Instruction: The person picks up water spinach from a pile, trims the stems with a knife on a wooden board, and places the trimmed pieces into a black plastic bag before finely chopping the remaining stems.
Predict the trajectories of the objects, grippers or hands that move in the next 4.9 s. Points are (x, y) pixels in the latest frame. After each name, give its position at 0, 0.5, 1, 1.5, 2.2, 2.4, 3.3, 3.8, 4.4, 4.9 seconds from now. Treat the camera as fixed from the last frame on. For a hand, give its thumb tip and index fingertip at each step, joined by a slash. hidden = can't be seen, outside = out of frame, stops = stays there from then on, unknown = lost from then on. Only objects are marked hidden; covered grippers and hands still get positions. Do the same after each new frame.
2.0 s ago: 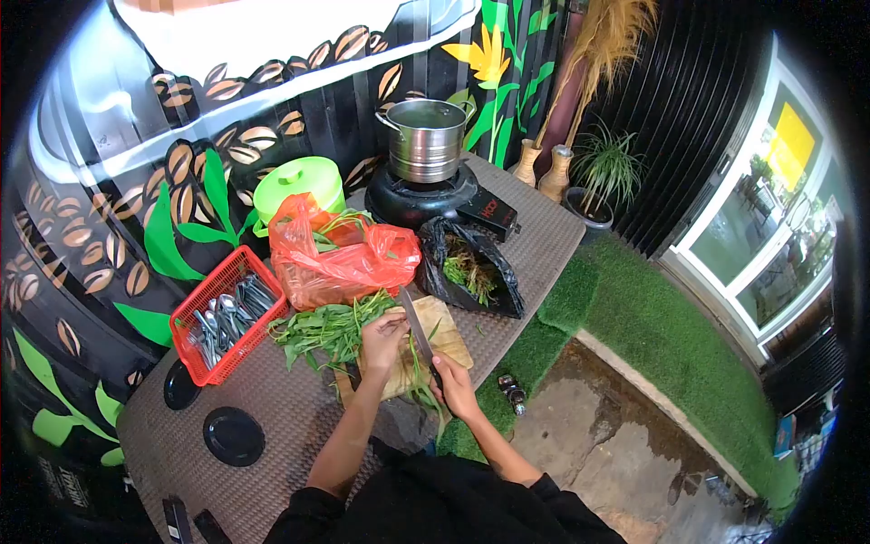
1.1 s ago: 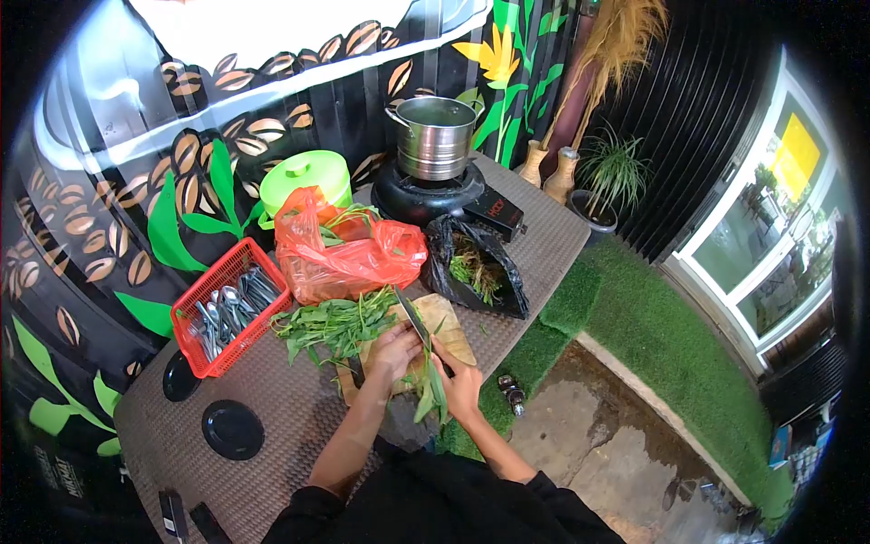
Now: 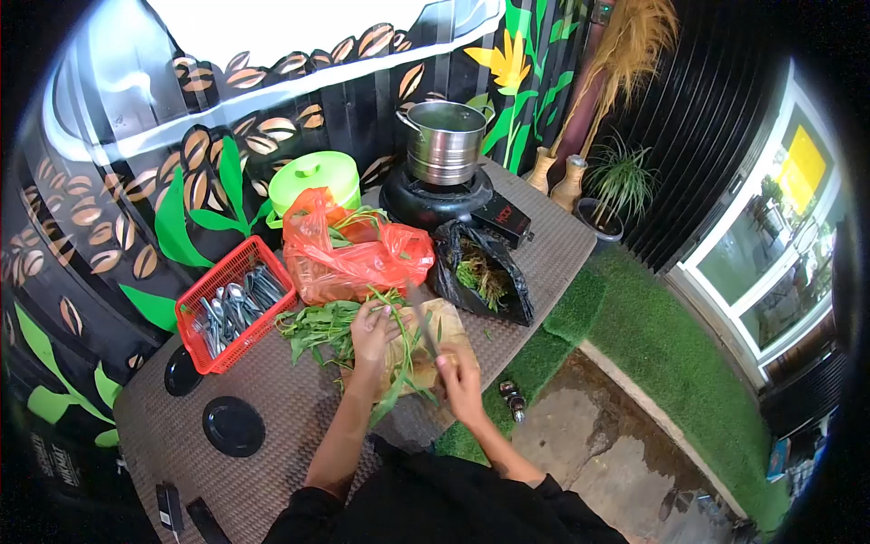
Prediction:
kitchen knife with black handle: (427, 335) (421, 330) (433, 330) (415, 350) (440, 341) (453, 345) (454, 352) (430, 335) (433, 346) (440, 347)
water spinach stalk: (404, 352) (424, 365) (440, 363) (410, 355) (432, 355) (443, 354) (454, 351) (436, 353) (415, 334) (433, 334)
left hand: (386, 304)/(385, 298) (411, 317)/(416, 311) (429, 325)/(432, 318) (394, 322)/(393, 317) (426, 317)/(424, 306) (438, 318)/(434, 307) (446, 340)/(447, 320) (431, 337)/(423, 316) (408, 323)/(397, 307) (431, 323)/(422, 304)
right hand: (444, 355)/(442, 347) (433, 360)/(438, 334) (446, 354)/(451, 335) (422, 340)/(423, 357) (460, 359)/(452, 360) (473, 362)/(460, 376) (463, 366)/(459, 352) (445, 364)/(445, 337) (440, 350)/(438, 361) (468, 356)/(465, 346)

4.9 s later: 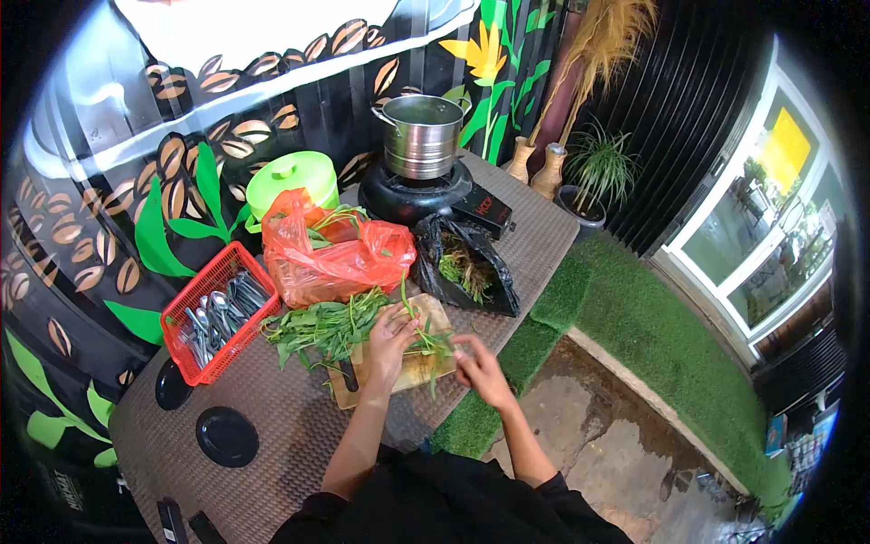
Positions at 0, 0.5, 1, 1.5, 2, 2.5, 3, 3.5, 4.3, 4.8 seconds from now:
kitchen knife with black handle: (426, 343) (434, 344) (417, 331) (422, 338) (433, 337) (425, 334) (421, 322) (450, 338) (437, 328) (437, 331)
water spinach stalk: (419, 330) (428, 341) (420, 342) (396, 330) (415, 326) (425, 332) (385, 326) (383, 320) (388, 302) (400, 310)
left hand: (415, 319)/(405, 301) (420, 327)/(415, 311) (408, 329)/(399, 314) (393, 323)/(385, 305) (414, 322)/(408, 309) (417, 330)/(412, 318) (393, 325)/(379, 314) (391, 316)/(381, 303) (409, 317)/(398, 295) (415, 319)/(407, 298)
right hand: (455, 352)/(451, 341) (438, 359)/(434, 342) (428, 345)/(431, 329) (430, 338)/(434, 352) (445, 353)/(441, 350) (437, 351)/(443, 369) (428, 331)/(428, 339) (453, 337)/(445, 354) (455, 342)/(442, 337) (453, 344)/(441, 340)

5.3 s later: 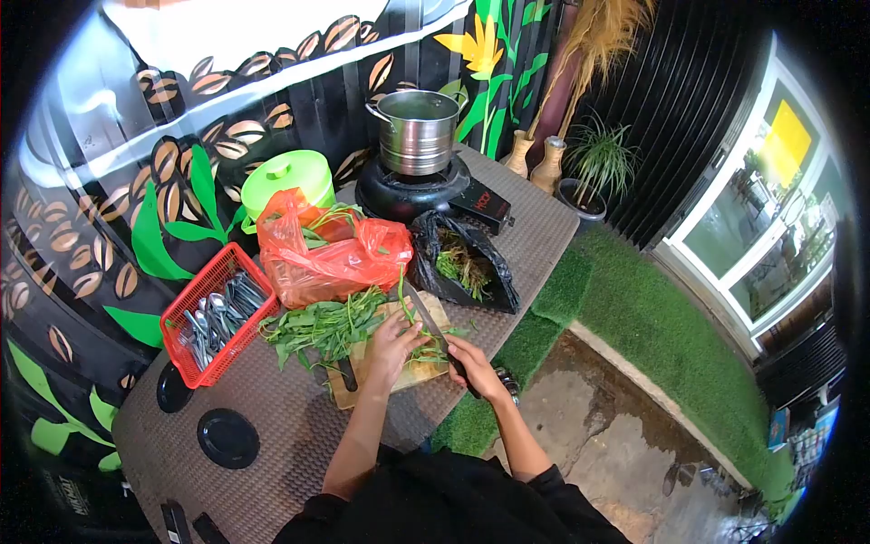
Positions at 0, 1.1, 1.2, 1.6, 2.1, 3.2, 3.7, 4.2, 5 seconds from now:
kitchen knife with black handle: (435, 330) (419, 340) (417, 340) (419, 327) (418, 325) (433, 326) (424, 334) (431, 339) (458, 324)
water spinach stalk: (406, 314) (369, 322) (366, 325) (383, 326) (384, 329) (387, 328) (407, 349) (415, 347) (419, 326)
left hand: (418, 322)/(412, 302) (394, 325)/(386, 320) (394, 323)/(387, 318) (403, 322)/(396, 318) (405, 325)/(397, 321) (404, 337)/(398, 330) (418, 368)/(422, 356) (410, 323)/(421, 317) (434, 330)/(436, 319)
right hand: (451, 344)/(439, 334) (428, 327)/(418, 341) (423, 331)/(417, 351) (434, 338)/(421, 333) (424, 335)/(422, 318) (446, 326)/(426, 331) (438, 333)/(429, 350) (445, 338)/(438, 361) (473, 328)/(461, 343)

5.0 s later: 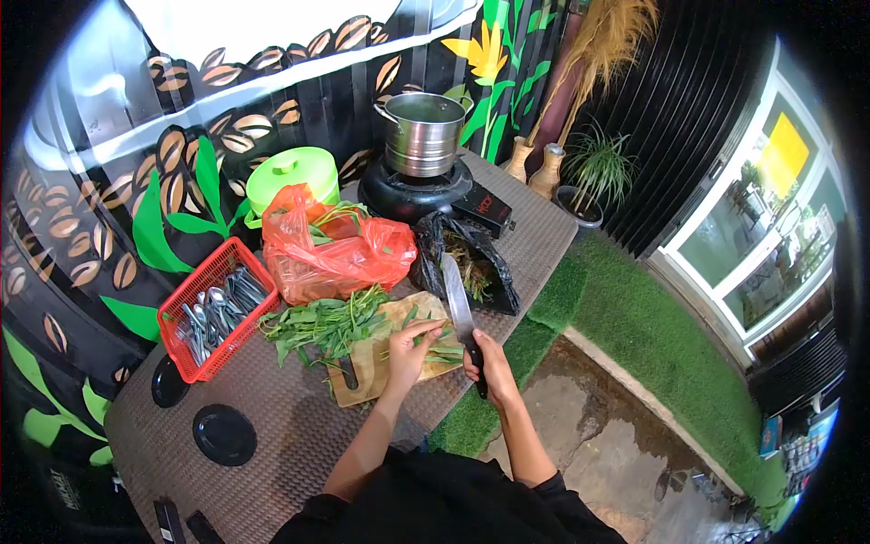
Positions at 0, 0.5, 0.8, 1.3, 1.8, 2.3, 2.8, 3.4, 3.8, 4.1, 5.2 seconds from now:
water spinach stalk: (424, 324) (426, 323) (424, 324) (421, 327) (419, 328) (434, 306) (425, 311) (422, 315) (428, 319) stops
left hand: (439, 328)/(442, 318) (438, 328)/(443, 317) (436, 329)/(443, 318) (438, 326)/(418, 317) (439, 328)/(420, 317) (441, 322)/(446, 313) (447, 326)/(447, 319) (445, 326)/(443, 320) (450, 329)/(446, 321) (444, 328)/(445, 326) (458, 337)/(454, 332)
right hand: (478, 326)/(466, 341) (477, 326)/(469, 346) (473, 328)/(468, 350) (472, 336)/(473, 358) (471, 340)/(460, 354) (487, 336)/(470, 321) (484, 348)/(469, 329) (477, 345)/(466, 329) (479, 344)/(468, 328) (476, 350)/(466, 327) (477, 352)/(465, 337)

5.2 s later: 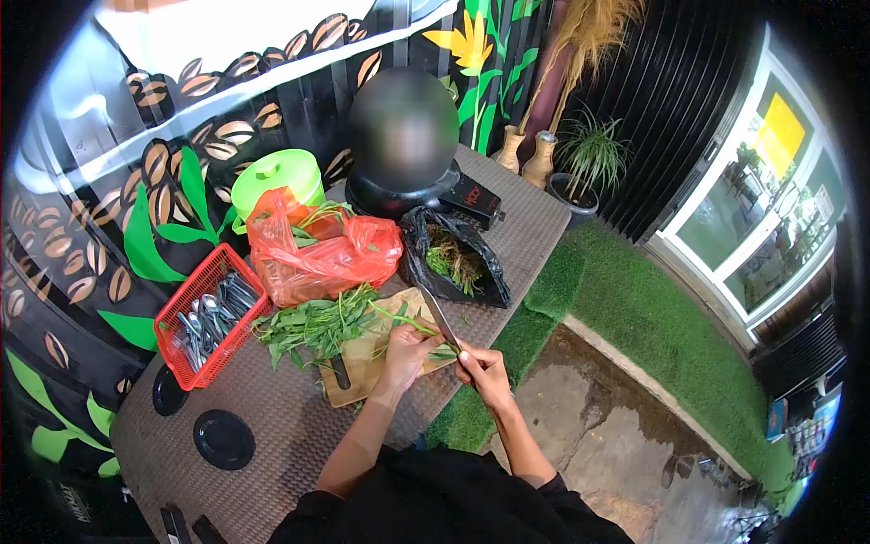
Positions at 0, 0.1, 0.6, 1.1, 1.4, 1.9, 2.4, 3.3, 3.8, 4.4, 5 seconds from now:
water spinach stalk: (412, 324) (412, 331) (425, 320) (424, 319) (427, 320) (430, 324) (437, 327) (445, 333) (453, 335) stops
left hand: (442, 334)/(438, 329) (444, 336)/(440, 331) (420, 318)/(425, 311) (428, 320)/(433, 316) (429, 321)/(434, 318) (431, 325)/(434, 320) (441, 331)/(445, 326) (439, 326)/(441, 319) (437, 325)/(442, 323) (441, 329)/(441, 328) (434, 328)/(435, 324)
right hand: (461, 349)/(450, 334) (462, 347)/(450, 335) (464, 346)/(454, 325) (465, 346)/(451, 333) (465, 348)/(452, 333) (462, 346)/(452, 328) (466, 344)/(453, 330) (463, 346)/(456, 325) (471, 338)/(460, 355) (464, 344)/(455, 331) (464, 346)/(449, 347)

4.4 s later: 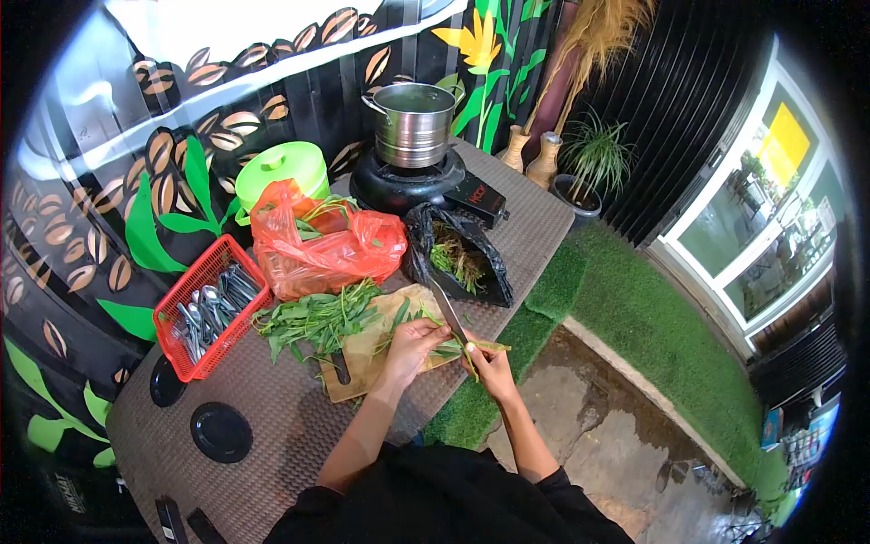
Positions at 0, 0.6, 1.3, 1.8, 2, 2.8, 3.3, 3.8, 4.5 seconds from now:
kitchen knife with black handle: (455, 328) (456, 328) (454, 325) (450, 328) (454, 325) (450, 325) (447, 328) (426, 330) (423, 327)
left hand: (444, 326)/(445, 325) (438, 325)/(439, 321) (437, 322)/(437, 318) (439, 326)/(439, 322) (439, 327)/(440, 322) (434, 324)/(439, 320) (433, 322)/(437, 319) (424, 326)/(428, 323) (424, 330)/(428, 327)
right hand: (467, 341)/(458, 328) (467, 344)/(452, 345) (466, 341)/(455, 352) (461, 340)/(449, 349) (466, 338)/(458, 354) (461, 339)/(452, 325) (454, 342)/(449, 323) (441, 345)/(441, 323) (434, 345)/(436, 320)

